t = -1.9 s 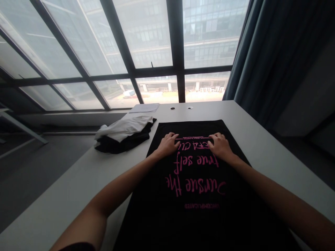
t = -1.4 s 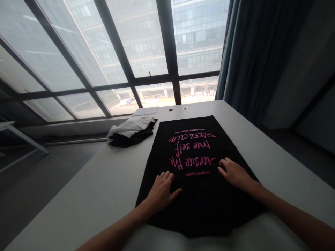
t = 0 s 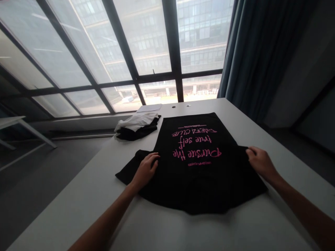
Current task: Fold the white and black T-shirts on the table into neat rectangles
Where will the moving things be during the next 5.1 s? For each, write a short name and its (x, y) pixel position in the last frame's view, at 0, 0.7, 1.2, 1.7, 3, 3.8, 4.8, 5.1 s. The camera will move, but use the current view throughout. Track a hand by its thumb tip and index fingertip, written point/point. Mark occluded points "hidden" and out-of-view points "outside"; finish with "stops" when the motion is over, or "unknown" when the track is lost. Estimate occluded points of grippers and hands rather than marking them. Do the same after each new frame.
left hand: (157, 161)/(160, 158) (167, 165)/(171, 156) (163, 162)/(165, 153) (172, 170)/(174, 158) (172, 176)/(178, 164) (172, 178)/(179, 166) (173, 178)/(179, 167) (168, 173)/(173, 162)

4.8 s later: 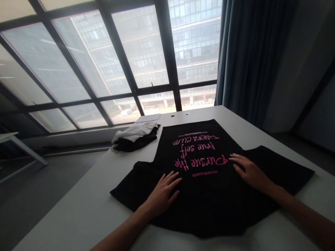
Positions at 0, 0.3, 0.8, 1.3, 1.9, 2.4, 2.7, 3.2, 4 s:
left hand: (177, 193)/(183, 179) (171, 186)/(176, 173) (179, 205)/(187, 187) (188, 223)/(199, 203) (187, 226)/(198, 203) (186, 221)/(198, 202) (186, 219)/(197, 201) stops
right hand: (234, 165)/(228, 159) (226, 174)/(219, 163) (217, 194)/(206, 177) (216, 191)/(208, 172) (217, 186)/(210, 170) (236, 167)/(218, 163) (246, 155)/(224, 158) (267, 145)/(249, 143) (293, 141)/(276, 137)

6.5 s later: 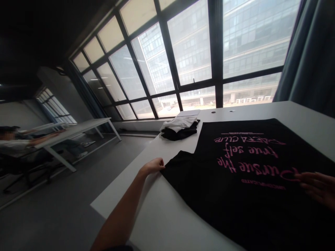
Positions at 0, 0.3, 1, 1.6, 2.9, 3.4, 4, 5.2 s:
left hand: (164, 166)/(164, 164) (191, 164)/(195, 154) (189, 162)/(190, 155) (179, 158)/(174, 153) (195, 169)/(196, 156) (189, 160)/(191, 158) (193, 167)/(189, 171) (197, 172)/(200, 158)

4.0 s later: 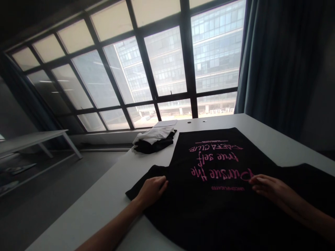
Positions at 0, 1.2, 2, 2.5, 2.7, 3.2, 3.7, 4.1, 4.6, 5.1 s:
left hand: (168, 182)/(164, 189) (172, 188)/(175, 172) (218, 198)/(222, 180) (216, 197)/(221, 182) stops
right hand: (255, 177)/(252, 179) (261, 173)/(255, 175) (247, 193)/(239, 177) (247, 191)/(240, 176) (247, 189)/(239, 174) (247, 189)/(239, 174) (247, 190)/(240, 175) (247, 190)/(240, 175) (247, 186)/(241, 170) (248, 187)/(242, 173)

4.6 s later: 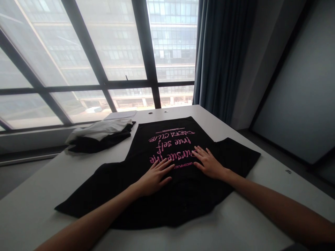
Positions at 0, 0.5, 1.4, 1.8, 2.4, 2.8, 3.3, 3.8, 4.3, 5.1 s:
left hand: (171, 179)/(176, 166) (171, 178)/(176, 165) (171, 179)/(176, 165) (171, 179)/(176, 165) (171, 179)/(175, 166) (170, 179)/(175, 165) (170, 178)/(175, 165) (169, 178)/(175, 164) (184, 159)/(187, 149) (211, 133)/(217, 143)
right hand: (194, 163)/(191, 152) (195, 164)/(192, 154) (195, 164)/(192, 154) (194, 164)/(192, 155) (197, 160)/(196, 152) (197, 160)/(196, 152) (213, 143)/(212, 138) (246, 147)/(250, 149) (242, 145)/(246, 146) (212, 150)/(209, 148)

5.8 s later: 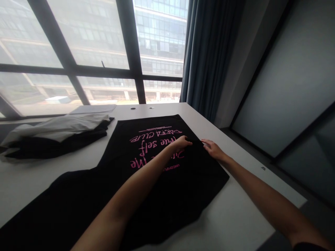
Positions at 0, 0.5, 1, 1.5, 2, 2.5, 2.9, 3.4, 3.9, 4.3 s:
left hand: (193, 144)/(191, 139) (190, 142)/(194, 136) (203, 158)/(204, 146) (213, 179)/(212, 177) (212, 177)/(213, 177) (169, 175)/(180, 172) (137, 206)/(153, 194) (99, 183)/(106, 174) (90, 185)/(94, 171) (107, 191)/(114, 173)
right hand: (204, 146)/(199, 140) (202, 145)/(198, 139) (203, 148)/(198, 141) (202, 147)/(198, 141) (202, 148)/(198, 142) (204, 143)/(199, 137) (196, 149)/(191, 143) (195, 150)/(194, 142) (193, 157)/(191, 145) (204, 138)/(204, 129)

